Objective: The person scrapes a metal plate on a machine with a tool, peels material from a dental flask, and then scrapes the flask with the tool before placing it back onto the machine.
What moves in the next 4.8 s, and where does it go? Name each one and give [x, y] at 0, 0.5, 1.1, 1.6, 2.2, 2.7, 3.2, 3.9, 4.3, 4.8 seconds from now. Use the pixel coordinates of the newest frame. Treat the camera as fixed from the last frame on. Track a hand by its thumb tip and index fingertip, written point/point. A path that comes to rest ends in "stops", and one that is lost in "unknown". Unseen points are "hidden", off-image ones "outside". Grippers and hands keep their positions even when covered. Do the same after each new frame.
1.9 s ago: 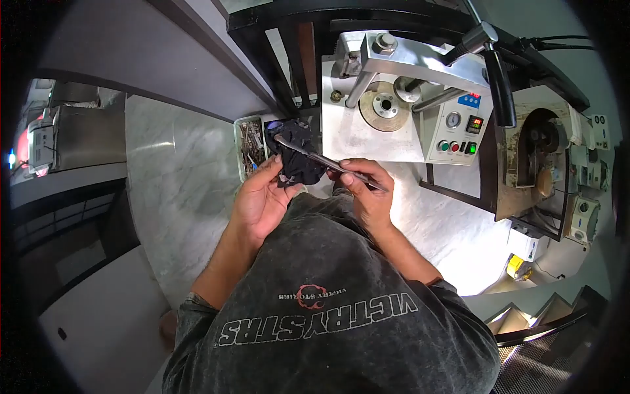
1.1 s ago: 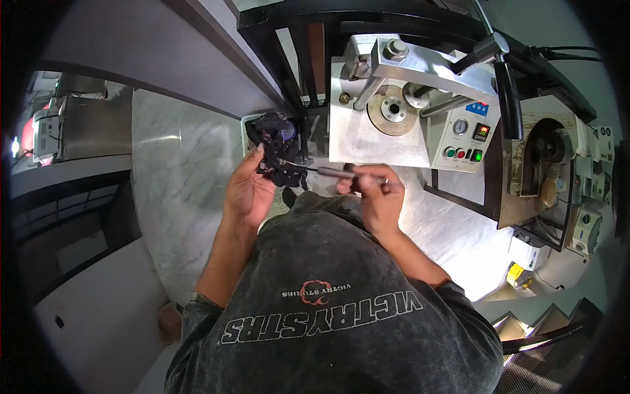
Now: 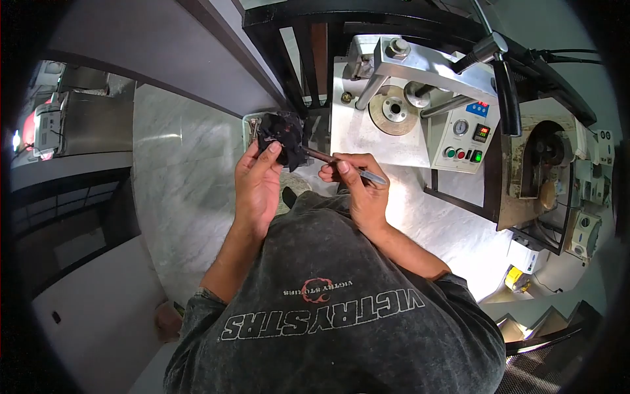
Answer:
black torn cloth rag: [282, 140] [220, 125] [263, 143] [270, 151] [264, 158] [265, 146] [241, 112] [263, 137] [264, 138] [272, 149]
slim metal scraping knife: [335, 162] [365, 183] [327, 148] [332, 144] [342, 144] [325, 159] [341, 157] [302, 158] [304, 158] [326, 174]
left hand: [273, 143]/[276, 129] [211, 127]/[210, 120] [269, 154]/[255, 136] [273, 156]/[261, 144] [259, 158]/[251, 148] [264, 148]/[250, 139] [228, 141]/[225, 123] [247, 156]/[250, 149] [250, 154]/[252, 151] [250, 159]/[252, 155]
right hand: [342, 163]/[337, 156] [365, 171]/[360, 170] [281, 156]/[291, 135] [290, 159]/[297, 141] [340, 145]/[347, 140] [294, 160]/[294, 144] [321, 156]/[315, 142] [283, 166]/[284, 145] [284, 165]/[286, 150] [300, 159]/[288, 141]

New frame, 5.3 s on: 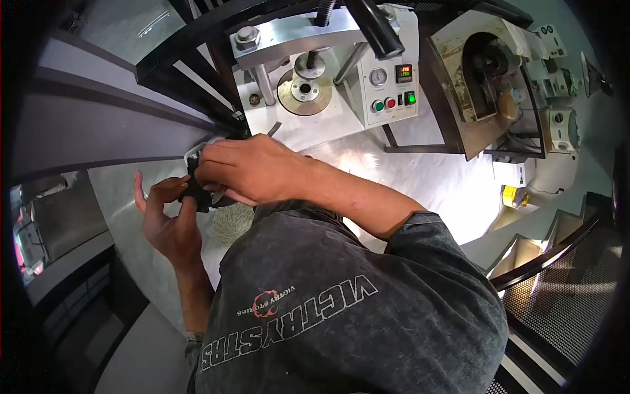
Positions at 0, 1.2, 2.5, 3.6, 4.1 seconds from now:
black torn cloth rag: [199, 187] [172, 179] [230, 226] [190, 196] [204, 204]
slim metal scraping knife: [246, 164] [222, 177] [285, 155] [236, 163] [232, 176]
left hand: [184, 192]/[184, 185] [163, 193]/[151, 195] [241, 225]/[237, 218] [183, 202]/[175, 198] [195, 201]/[185, 190]
right hand: [225, 189]/[206, 176] [201, 186]/[190, 172] [265, 226]/[256, 209] [203, 185]/[231, 177] [199, 190]/[202, 182]

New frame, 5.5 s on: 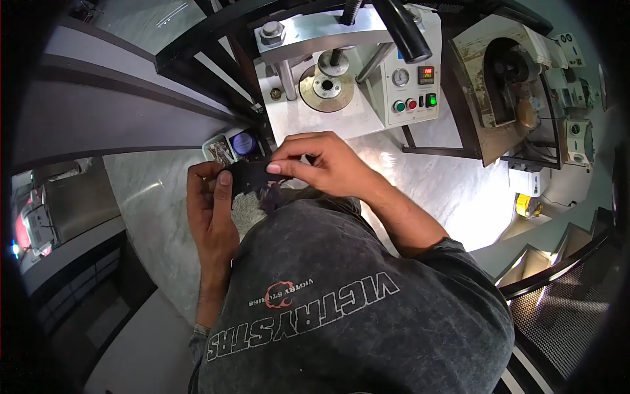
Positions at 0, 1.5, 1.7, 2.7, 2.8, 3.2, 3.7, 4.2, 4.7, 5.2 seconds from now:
black torn cloth rag: [252, 179] [243, 188] [238, 182] [232, 188] [236, 187] [214, 184] [217, 194] [247, 223] [230, 235] [248, 231]
slim metal scraping knife: [305, 161] [294, 163] [293, 165] [279, 154] [279, 163] [269, 182] [273, 165] [266, 224] [246, 245] [264, 239]
left hand: [223, 172]/[225, 170] [217, 159]/[236, 178] [213, 153]/[230, 169] [208, 154]/[223, 164] [212, 152]/[228, 161] [186, 156]/[206, 168] [220, 175]/[229, 188] [247, 235]/[250, 233] [231, 240]/[234, 243] [249, 238]/[250, 236]
right hand: [275, 170]/[274, 165] [262, 180]/[237, 167] [266, 189]/[241, 181] [243, 180]/[222, 169] [250, 179]/[228, 168] [239, 180]/[238, 167] [239, 200]/[246, 177] [253, 230]/[261, 224] [240, 250]/[243, 243] [255, 246]/[262, 239]

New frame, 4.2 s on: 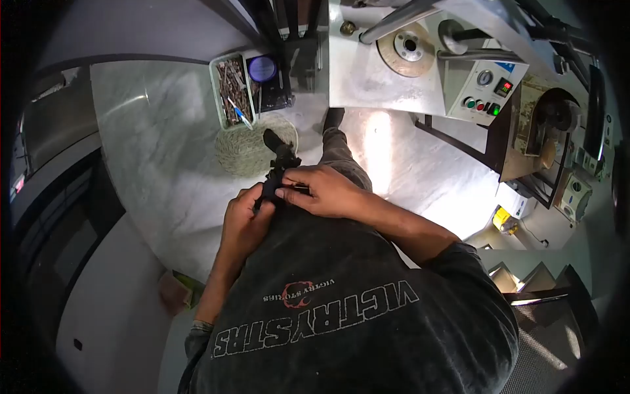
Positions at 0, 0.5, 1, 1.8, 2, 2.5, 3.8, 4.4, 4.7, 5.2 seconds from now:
black torn cloth rag: [273, 181] [245, 192] [271, 190] [347, 197] [348, 213] [383, 257] [419, 243] [438, 249] [422, 235] [310, 233]
slim metal scraping knife: [299, 188] [265, 208] [290, 203] [356, 214] [375, 218] [409, 224] [449, 224] [474, 237] [473, 204] [409, 227]
left hand: [271, 196]/[272, 192] [246, 199]/[246, 200] [271, 199]/[269, 195] [347, 206]/[341, 205] [355, 218]/[341, 221] [387, 263]/[382, 258] [423, 252]/[422, 238] [441, 249]/[438, 237] [422, 236]/[409, 214] [276, 213]/[286, 190]
right hand: [282, 193]/[290, 185] [257, 215]/[261, 205] [278, 212]/[285, 202] [354, 219]/[354, 210] [355, 235]/[353, 223] [407, 223]/[410, 220] [444, 222]/[445, 217] [456, 253]/[452, 240] [454, 221]/[443, 214] [373, 242]/[360, 233]

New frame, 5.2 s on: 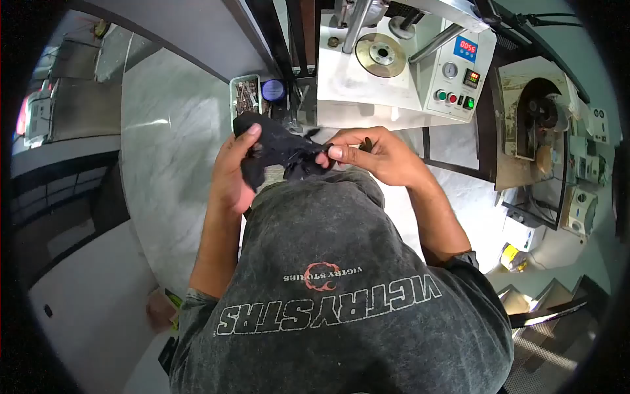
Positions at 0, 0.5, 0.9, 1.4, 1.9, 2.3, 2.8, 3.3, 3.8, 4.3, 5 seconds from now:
black torn cloth rag: [278, 150] [295, 167] [265, 171] [257, 157] [247, 165] [252, 152] [249, 174] [253, 149] [252, 169] [239, 116] hidden
slim metal scraping knife: [366, 146] [359, 160] [353, 153] [299, 176] [330, 165] [310, 184] [301, 190] [341, 182] [364, 177] [379, 174] [426, 78]
left hand: [253, 126]/[265, 122] [276, 145]/[284, 157] [256, 129]/[264, 135] [270, 150]/[266, 153] [239, 142]/[249, 141] [246, 153]/[247, 126] [247, 152]/[245, 145] [220, 144]/[204, 136] [243, 149]/[250, 154] [238, 108]/[236, 113] outside
right hand: [331, 154]/[322, 156] [322, 131]/[324, 141] [310, 136]/[316, 111] [272, 171]/[274, 156] [317, 167]/[314, 148] [265, 178]/[274, 154] [259, 184]/[270, 173] [263, 178]/[275, 167] [263, 177]/[273, 167] [381, 162]/[386, 166] [433, 76]/[430, 75]

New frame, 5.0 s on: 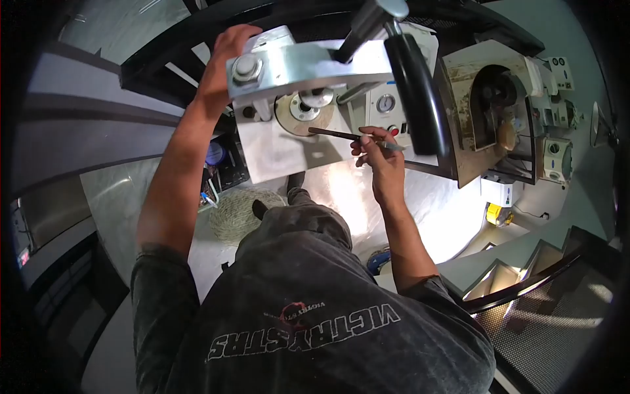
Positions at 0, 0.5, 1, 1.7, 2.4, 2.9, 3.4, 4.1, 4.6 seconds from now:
slim metal scraping knife: [356, 138] [352, 115] [338, 113] hidden hidden hidden hidden hidden [362, 115]
left hand: [261, 60]/[259, 25] [282, 59]/[271, 26] [274, 55]/[268, 25] [268, 57]/[265, 27] [263, 61]/[254, 33] unknown
right hand: [365, 136]/[362, 129] [342, 112]/[340, 104] [325, 110]/[330, 105] [315, 110]/[309, 101] [317, 110]/[309, 99] [319, 102]/[312, 95] [322, 107]/[313, 99] [316, 104]/[309, 94] [374, 110]/[362, 113]

